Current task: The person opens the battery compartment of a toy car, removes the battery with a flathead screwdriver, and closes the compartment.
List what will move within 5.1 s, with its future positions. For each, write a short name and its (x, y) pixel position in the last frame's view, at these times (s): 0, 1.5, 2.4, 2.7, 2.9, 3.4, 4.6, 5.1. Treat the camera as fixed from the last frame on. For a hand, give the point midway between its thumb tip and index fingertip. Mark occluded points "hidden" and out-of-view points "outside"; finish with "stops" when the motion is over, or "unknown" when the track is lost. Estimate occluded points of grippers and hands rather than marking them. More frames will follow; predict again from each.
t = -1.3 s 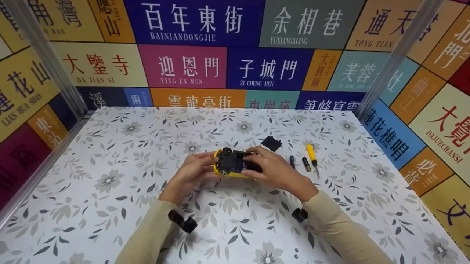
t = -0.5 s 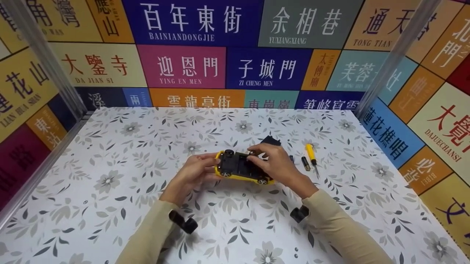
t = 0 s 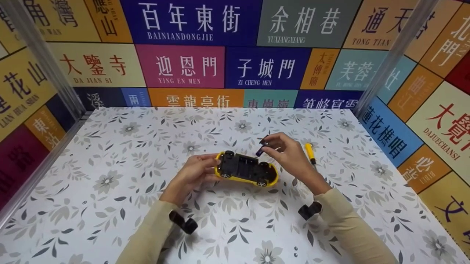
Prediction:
yellow toy car: (246, 169) (245, 169) (243, 161) (238, 153) (235, 148) (233, 141) (244, 145) (241, 155)
dark purple battery: (260, 151) (299, 160) hidden hidden hidden (297, 162) stops
left hand: (225, 156) (224, 156) (220, 151) (216, 148) (214, 145) (212, 142) (230, 152) (228, 149)
right hand: (268, 141) (301, 150) (288, 143) (281, 141) (276, 143) (260, 144) (264, 140) (261, 146)

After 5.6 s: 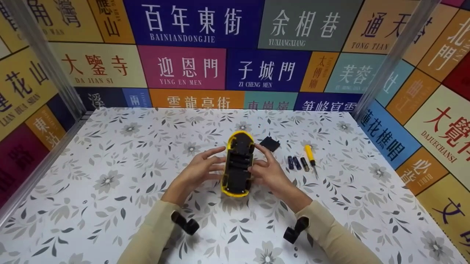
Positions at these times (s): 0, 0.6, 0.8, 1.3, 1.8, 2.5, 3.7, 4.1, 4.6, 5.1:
black battery cover: (269, 144) (269, 144) (269, 144) (269, 144) (269, 144) (267, 142) (269, 143) (269, 144) (263, 144) (260, 135)
right hand: (258, 152) (255, 155) (254, 157) (255, 157) (259, 149) (271, 140) (282, 143) (281, 143) (274, 137) (271, 128)

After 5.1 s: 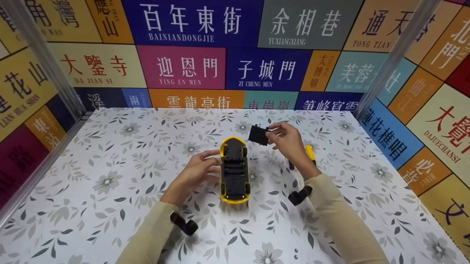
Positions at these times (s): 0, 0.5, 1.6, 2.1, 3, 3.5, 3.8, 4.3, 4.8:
black battery cover: (259, 135) (255, 143) (236, 167) (236, 169) stops
right hand: (271, 128) (268, 133) (250, 154) (246, 156) (248, 157) (252, 157) stops

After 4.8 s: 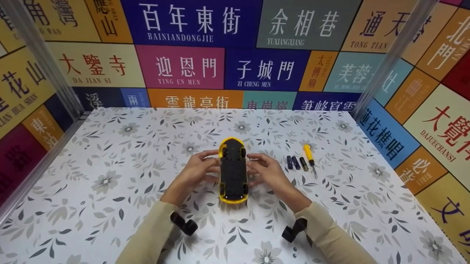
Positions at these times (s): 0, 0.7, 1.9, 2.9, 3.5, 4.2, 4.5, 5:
yellow toy car: (233, 170) (234, 170) (235, 170) (233, 167) (233, 167) (230, 163) (227, 160) (223, 159)
right hand: (251, 156) (248, 158) (245, 160) (245, 164) (249, 161) (248, 154) (246, 149) (238, 150)

